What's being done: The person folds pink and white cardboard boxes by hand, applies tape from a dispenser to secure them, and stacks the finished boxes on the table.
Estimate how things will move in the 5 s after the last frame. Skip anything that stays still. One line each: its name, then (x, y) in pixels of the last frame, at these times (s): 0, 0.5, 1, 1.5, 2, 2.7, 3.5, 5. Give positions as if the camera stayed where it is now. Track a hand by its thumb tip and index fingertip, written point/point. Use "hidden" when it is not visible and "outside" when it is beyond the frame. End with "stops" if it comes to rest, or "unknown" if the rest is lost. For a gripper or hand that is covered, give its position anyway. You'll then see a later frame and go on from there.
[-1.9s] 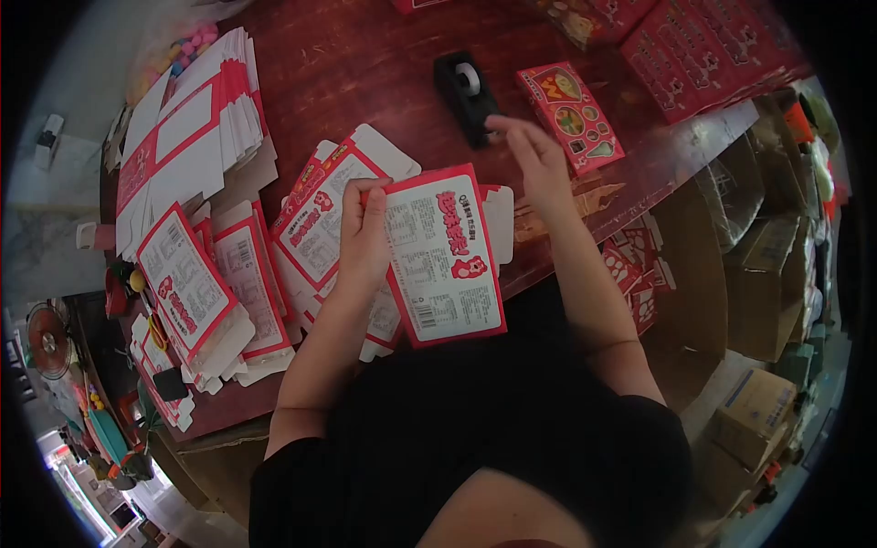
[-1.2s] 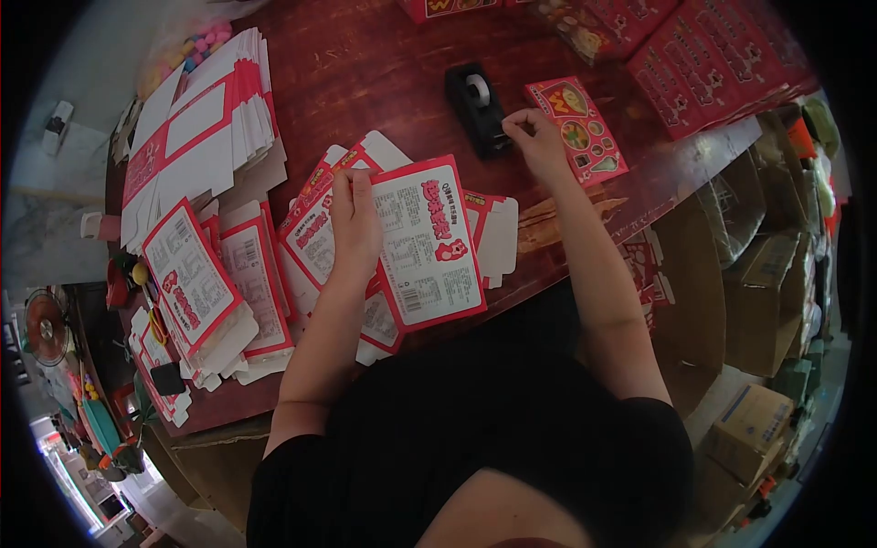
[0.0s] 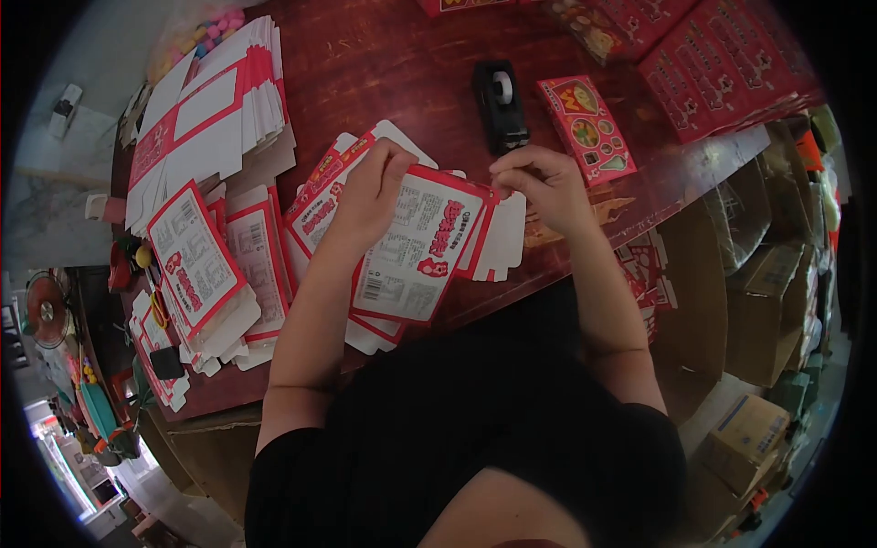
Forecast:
pink and white cardboard box: (419, 247) (421, 260) (448, 238) (592, 123) stops
pink and white cardboard box: (195, 260) (195, 260) (195, 260) (198, 253) (449, 214) (457, 243) (447, 245) (468, 263)
left hand: (406, 155)/(406, 162) (437, 168)/(434, 173) (451, 291)/(449, 217) (177, 242)/(143, 241) (427, 210)/(369, 128) (426, 166)/(417, 162) (408, 187)/(405, 162) (433, 189)/(418, 183)
right hand: (502, 177)/(491, 146) (456, 192)/(442, 147) (479, 190)/(449, 172) (644, 135)/(653, 124) (490, 165)/(519, 104) (479, 160)/(482, 152) (527, 137)/(487, 140) (499, 183)/(501, 178)

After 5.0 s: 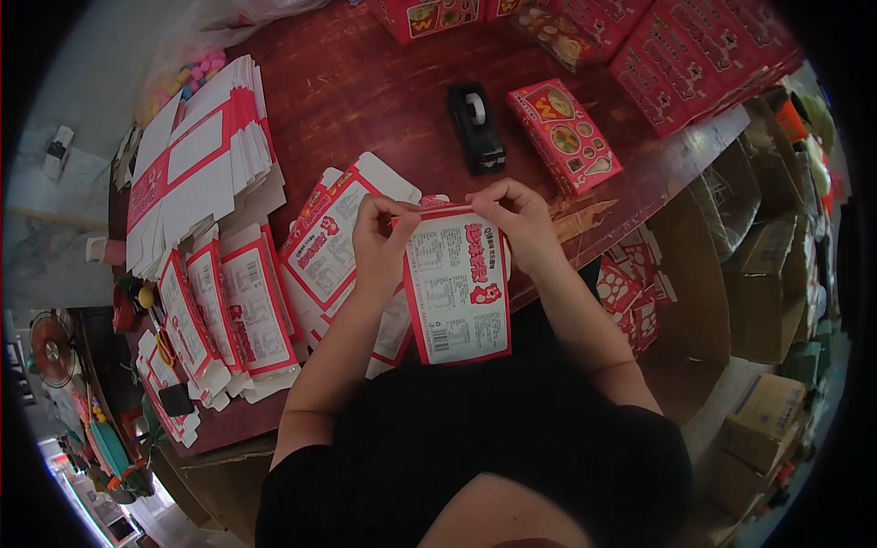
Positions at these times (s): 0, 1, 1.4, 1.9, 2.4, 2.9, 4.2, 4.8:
pink and white cardboard box: (456, 284) (426, 251) (407, 247) (416, 245) (410, 274) (435, 230) (381, 159) (391, 168)
left hand: (415, 216)/(401, 212) (354, 191)/(365, 197) (330, 192)/(343, 199) (343, 185)/(354, 194) (415, 189)/(409, 192) (374, 183)/(358, 172) (306, 196)/(319, 185) (312, 195)/(323, 184)
right hand: (477, 204)/(479, 199) (504, 136)/(507, 137) (496, 146)/(498, 145) (506, 164)/(504, 165) (446, 216)/(413, 148) (468, 153)/(451, 141) (500, 167)/(496, 169) (490, 158)/(492, 109)

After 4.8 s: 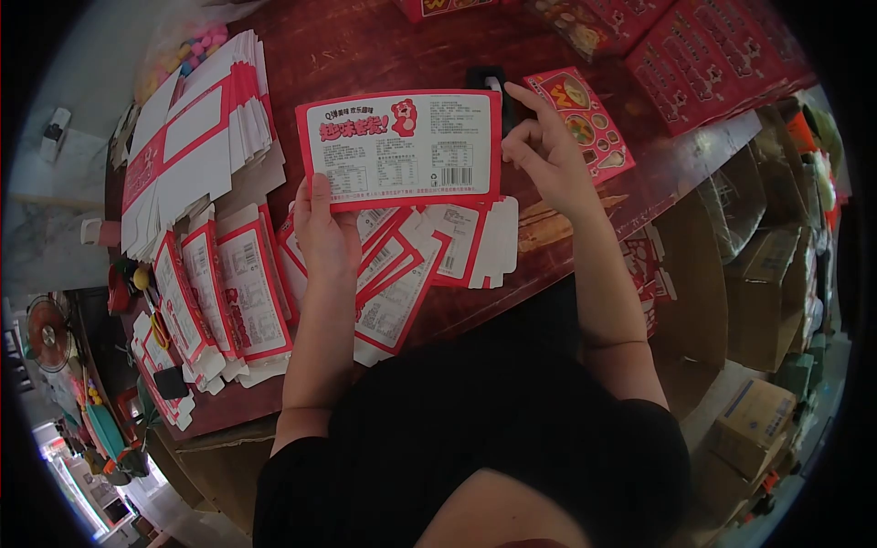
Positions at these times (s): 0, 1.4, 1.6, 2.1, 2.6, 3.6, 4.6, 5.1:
pink and white cardboard box: (399, 149) (589, 111) stops
pink and white cardboard box: (178, 297) (176, 283) (159, 294) (454, 195) (454, 253) (448, 260) (469, 253) (468, 286)
left hand: (313, 176)/(326, 165) (186, 292)/(177, 299) (159, 295)/(146, 295) (451, 232)/(432, 163) (424, 198)/(406, 181) (404, 211)/(407, 188) (424, 224)/(416, 202) (392, 205)/(391, 193)
right hand: (505, 145)/(510, 94) (644, 138)/(642, 127) (632, 128)/(637, 114) (484, 158)/(538, 102) (476, 172)/(465, 158) (477, 174)/(462, 173) (470, 211)/(479, 159) (488, 199)/(475, 186)

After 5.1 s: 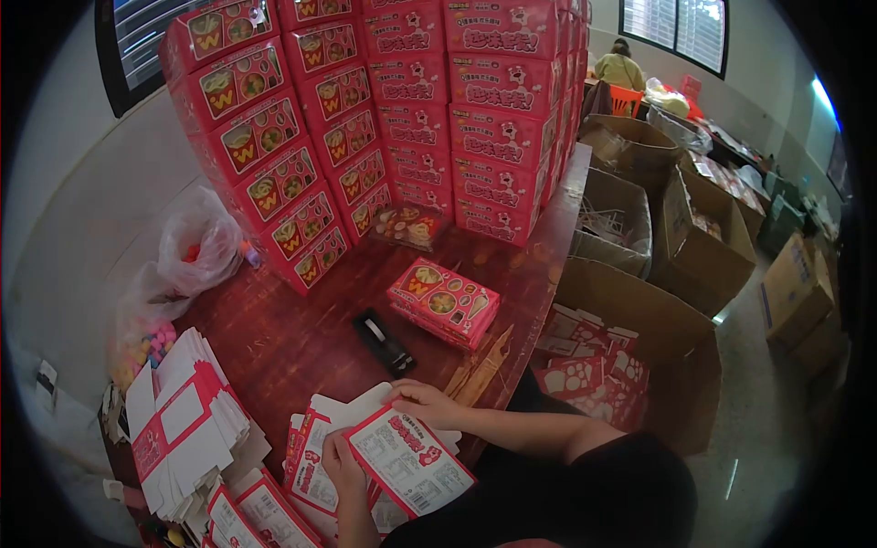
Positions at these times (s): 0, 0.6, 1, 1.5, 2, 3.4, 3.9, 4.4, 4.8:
pink and white cardboard box: (408, 460) (404, 462) (403, 460) (369, 452) (365, 451) (332, 410) (316, 405) (327, 403) (337, 402)
left hand: (344, 437)/(342, 429) (343, 419)/(338, 418) (358, 440)/(353, 436) (307, 431)/(314, 433) (306, 430)/(310, 432) (280, 430)/(276, 425) (275, 443)/(281, 434) (281, 439)/(288, 428) (285, 436)/(297, 425)
right hand: (395, 404)/(385, 401) (372, 399)/(377, 395) (392, 411)/(383, 407) (398, 349)/(402, 349) (407, 359)/(408, 360) (398, 348)/(400, 348) (406, 357)/(407, 359) (379, 376)/(366, 343) (389, 367)/(367, 361)

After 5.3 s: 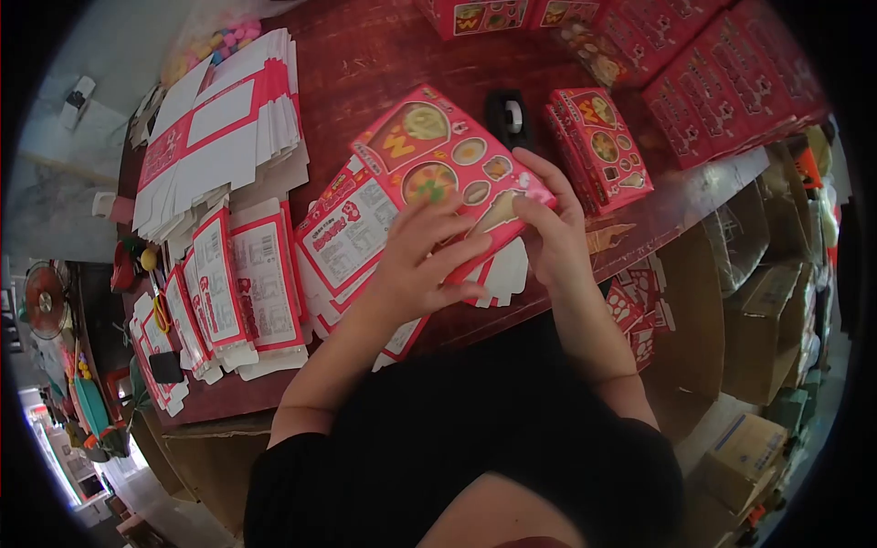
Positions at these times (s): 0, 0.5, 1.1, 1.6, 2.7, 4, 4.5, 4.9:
pink and white cardboard box: (449, 171) (611, 138) stops
pink and white cardboard box: (217, 281) (212, 250) (467, 193) (473, 264) (459, 259) (471, 285) stops
left hand: (477, 274)/(480, 232) (224, 269)/(206, 250) (467, 262)/(467, 194) (442, 200)/(429, 188) (409, 200)/(411, 184) (413, 217)/(413, 215) (446, 200)/(432, 194) (431, 216)/(432, 220)
right hand: (518, 199)/(519, 154) (663, 167)/(673, 157) (477, 185)/(521, 129) (506, 187)/(495, 175) (523, 191)/(494, 171) (506, 210)/(500, 202) (497, 198)/(502, 194) (500, 212)/(497, 209)

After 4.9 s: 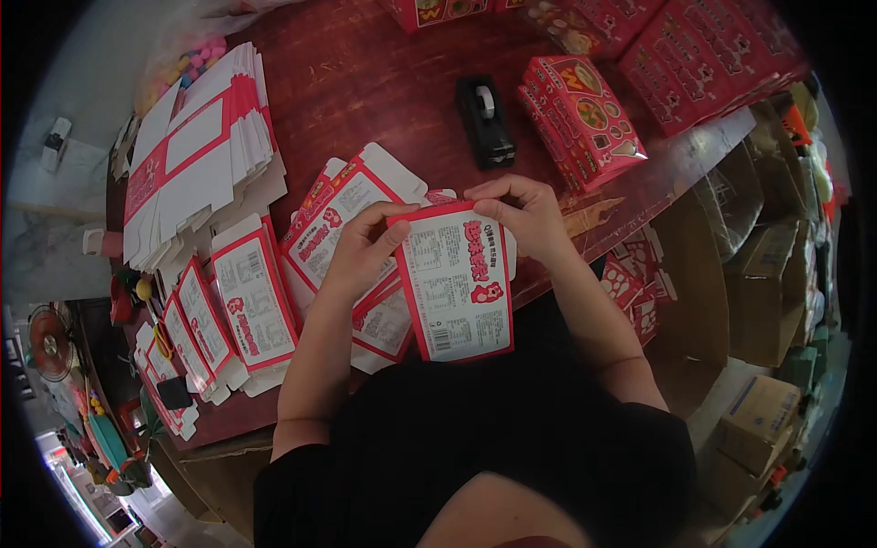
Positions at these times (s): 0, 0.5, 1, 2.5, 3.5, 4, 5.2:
pink and white cardboard box: (455, 281) (418, 249) (420, 248) (416, 261) (375, 154) (391, 160) (520, 113)
left hand: (406, 216)/(408, 219) (336, 189)/(347, 194) (341, 187)/(354, 193) (392, 182)/(395, 181) (294, 196)/(306, 183) (301, 194)/(318, 183) (348, 233)/(321, 198)
right hand: (478, 202)/(475, 199) (508, 141)/(508, 141) (508, 152)/(508, 155) (459, 162)/(435, 148) (505, 160)/(503, 159) (494, 152)/(493, 100) (614, 136)/(613, 108)

